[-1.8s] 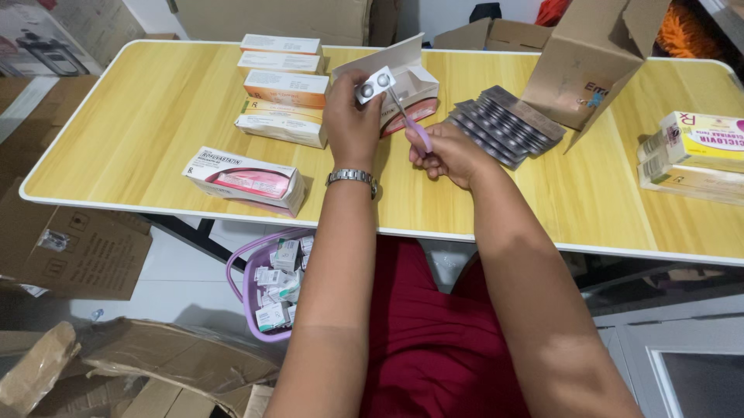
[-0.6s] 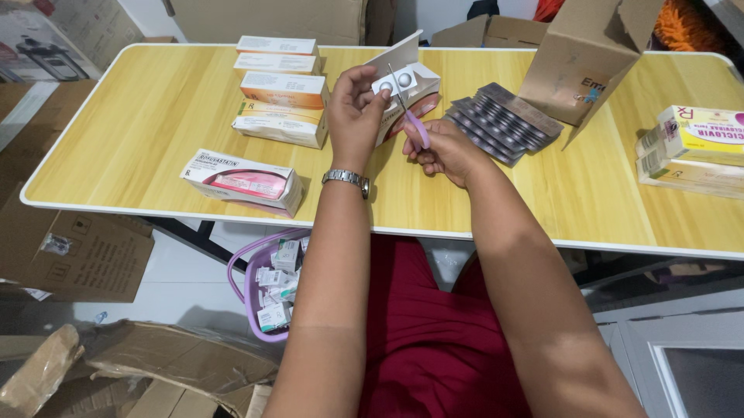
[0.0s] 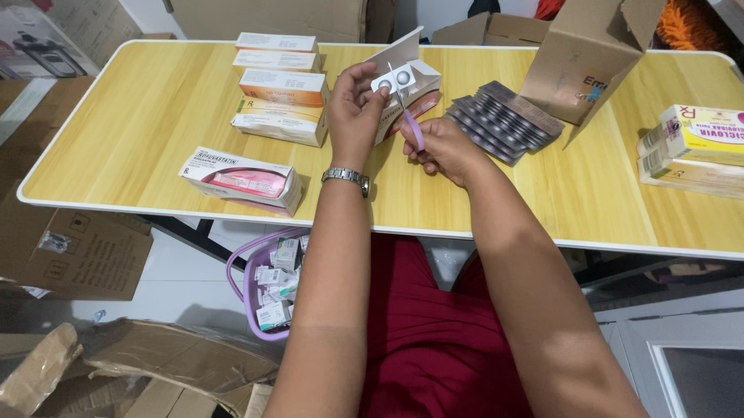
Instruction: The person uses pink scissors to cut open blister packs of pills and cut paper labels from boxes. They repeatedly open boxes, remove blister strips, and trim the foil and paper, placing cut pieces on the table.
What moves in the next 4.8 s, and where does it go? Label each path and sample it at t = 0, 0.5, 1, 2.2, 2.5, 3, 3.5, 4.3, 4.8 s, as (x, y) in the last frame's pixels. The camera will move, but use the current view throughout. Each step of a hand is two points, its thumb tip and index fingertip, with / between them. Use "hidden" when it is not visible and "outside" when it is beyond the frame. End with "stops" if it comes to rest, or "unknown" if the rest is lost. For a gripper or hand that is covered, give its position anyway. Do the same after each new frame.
pink-handled scissors: (408, 114) (406, 117) (425, 101) (495, 75) (503, 78) (431, 145) (420, 138) stops
small two-pill blister piece: (393, 82) (375, 83) hidden hidden hidden hidden hidden hidden hidden
silver blister pack: hidden hidden hidden (446, 97) (431, 82) (358, 44) (379, 51) (387, 55) (389, 60)
silver blister pack: hidden hidden hidden (478, 78) (488, 112) (491, 123) stops
left hand: (385, 89)/(374, 66) (378, 86)/(360, 59) (386, 99)/(388, 92) (444, 119)/(429, 80) (427, 104)/(418, 74) (359, 72)/(333, 47) (379, 80)/(358, 48) stops
right hand: (404, 127)/(409, 148) (402, 129)/(411, 152) (410, 117)/(421, 128) (468, 98)/(493, 78) (494, 107)/(522, 81) (436, 169)/(440, 175) (421, 164)/(429, 167) (416, 155)/(420, 164) (415, 157)/(421, 171)

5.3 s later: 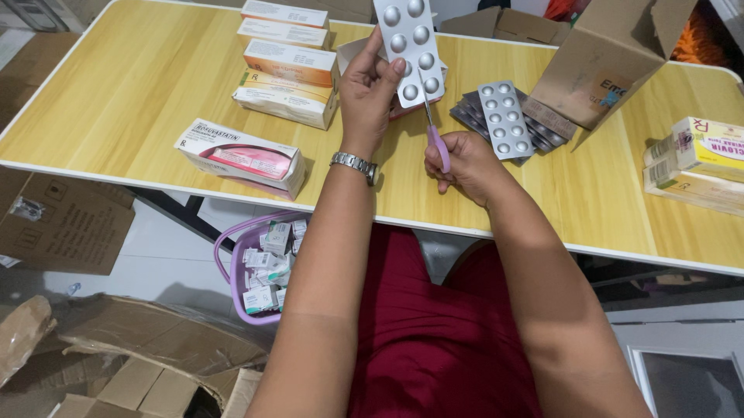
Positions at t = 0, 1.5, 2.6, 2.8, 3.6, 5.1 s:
pink-handled scissors: (432, 130) (443, 123) (456, 116) (456, 115) (457, 115) (464, 117)
silver blister pack: (409, 46) (430, 53) (446, 65) (447, 66) (445, 67) (452, 75)
left hand: (402, 64)/(381, 27) (424, 77)/(412, 37) (437, 91)/(430, 50) (438, 90)/(430, 51) (437, 90)/(425, 52) (445, 102)/(435, 51)
right hand: (427, 150)/(436, 163) (434, 140)/(438, 155) (450, 126)/(448, 149) (448, 127)/(448, 149) (452, 124)/(449, 145) (463, 121)/(436, 132)

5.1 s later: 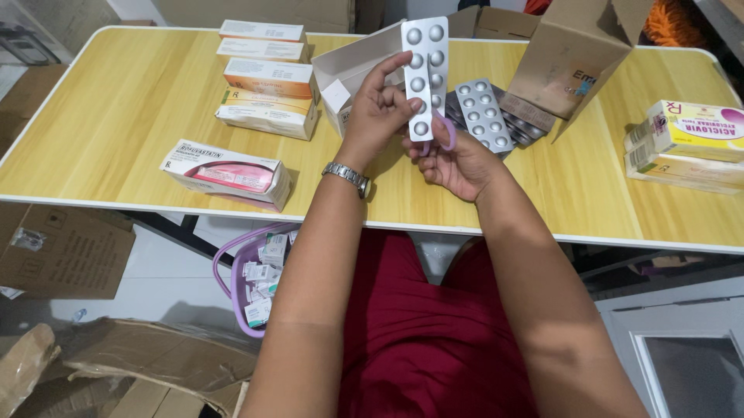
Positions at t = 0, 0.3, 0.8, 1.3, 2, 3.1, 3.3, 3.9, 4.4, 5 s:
pink-handled scissors: (439, 118) (443, 113) (448, 109) (446, 108) (446, 108) (450, 102) (450, 103) (444, 108) (447, 101) (480, 33)
silver blister pack: (424, 79) (430, 83) (436, 89) (435, 88) (435, 88) (437, 95) (436, 95) (431, 100) (361, 61) (387, 47)
left hand: (420, 105)/(407, 57) (426, 111)/(414, 60) (432, 119)/(423, 67) (431, 116)/(404, 51) (431, 116)/(411, 56) (437, 122)/(421, 63) (436, 121)/(422, 68) (432, 123)/(419, 72) (367, 83)/(352, 32) (380, 81)/(383, 64)
right hand: (439, 123)/(415, 135) (440, 121)/(424, 120) (444, 114)/(427, 113) (442, 114)/(424, 120) (440, 115)/(427, 131) (450, 106)/(428, 115) (447, 106)/(426, 118) (435, 116)/(422, 136) (442, 113)/(437, 134) (467, 38)/(463, 33)

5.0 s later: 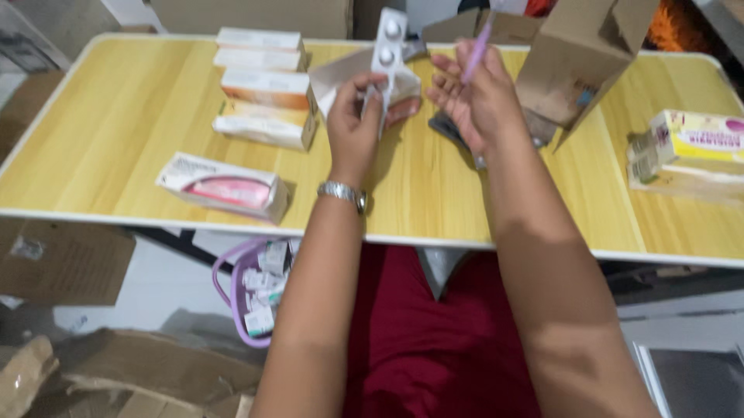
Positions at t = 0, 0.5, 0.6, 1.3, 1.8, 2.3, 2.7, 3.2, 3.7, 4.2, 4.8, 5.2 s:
pink-handled scissors: (479, 49) (419, 78) (423, 83) (425, 123) (433, 116) (433, 28) (449, 28) (410, 62) (383, 137) (374, 116) stops
silver blister pack: (385, 64) (388, 123) (388, 121) (335, 91) (332, 80) (371, 88) (397, 93) (335, 94) (325, 90) (333, 93) stops
narrow curled blister strip: (415, 50) (414, 79) (413, 85) (411, 130) (416, 137) (449, 127) stops
left hand: (379, 98)/(382, 81) (385, 153)/(390, 139) (385, 152)/(389, 137) (316, 96)/(343, 112) (307, 101)/(331, 96) (346, 110)/(383, 99) (395, 128)/(388, 90) (344, 84)/(341, 75) (333, 78)/(326, 70) (342, 84)/(338, 77) stops
right hand: (466, 54)/(461, 49) (423, 97)/(440, 68) (427, 98)/(442, 77) (431, 149)/(427, 115) (426, 147)/(432, 135) (410, 61)/(436, 31) (427, 65)/(454, 33) (382, 93)/(401, 74) (387, 155)/(391, 170) (374, 131)/(379, 154) stops

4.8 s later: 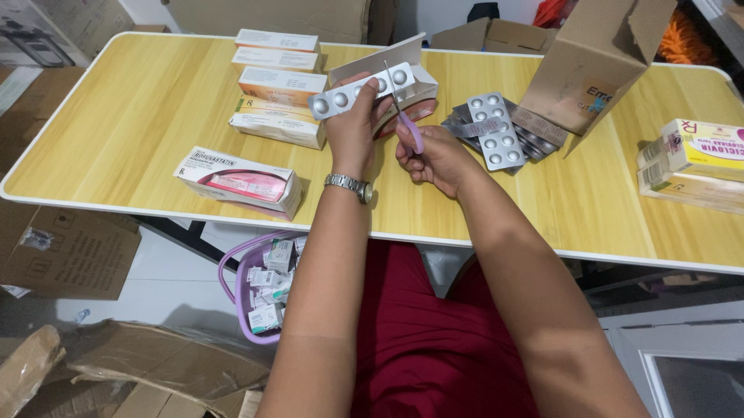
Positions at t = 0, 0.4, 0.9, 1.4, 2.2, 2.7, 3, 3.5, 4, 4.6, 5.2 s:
pink-handled scissors: (401, 115) (400, 115) (402, 115) (393, 104) (407, 100) (412, 103) (416, 105) (411, 109) (408, 110) (404, 112) (400, 116)
silver blister pack: (362, 92) (360, 92) (361, 93) (348, 81) (349, 64) (386, 72) (379, 80) (383, 85) (382, 86) (379, 88) (377, 92)
left hand: (371, 83)/(367, 76) (370, 82)/(365, 77) (372, 83)/(364, 78) (335, 82)/(322, 75) (354, 83)/(348, 59) (358, 115)/(381, 95) (349, 117)/(370, 104) (349, 121)/(370, 109) (347, 121)/(368, 112) (345, 117)/(362, 111) (342, 118)/(360, 109)
right hand: (402, 125)/(404, 152) (399, 128)/(407, 153) (403, 126)/(411, 150) (392, 114)/(401, 139) (412, 109)/(402, 135) (420, 116)/(413, 140) (422, 120)/(417, 143) (417, 121)/(414, 146) (415, 121)/(414, 147) (406, 125)/(414, 149) (403, 127)/(414, 147)

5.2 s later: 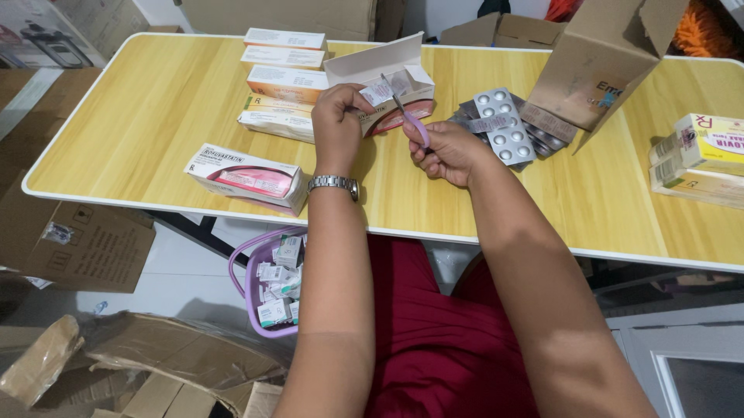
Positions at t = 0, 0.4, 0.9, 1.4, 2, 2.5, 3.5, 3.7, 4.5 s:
pink-handled scissors: (406, 114) (432, 91) (426, 50) (382, 131) (389, 114) (389, 113) (388, 115) (399, 109) (390, 116)
silver blister pack: (382, 91) (389, 90) (379, 77) (334, 76) (363, 84) (364, 85) (354, 87) (348, 77) (375, 83)
left hand: (348, 116)/(366, 107) (367, 114)/(378, 109) (362, 102)/(333, 63) (323, 76)/(299, 68) (361, 85)/(330, 69) (363, 85)/(333, 70) (360, 83)/(343, 73) (344, 84)/(337, 61) (361, 84)/(352, 79)
right hand: (408, 125)/(420, 145) (422, 111)/(414, 116) (398, 77)/(415, 59) (382, 147)/(393, 160) (386, 125)/(391, 152) (386, 121)/(394, 151) (387, 124)/(396, 145) (402, 113)/(401, 140) (393, 125)/(393, 151)

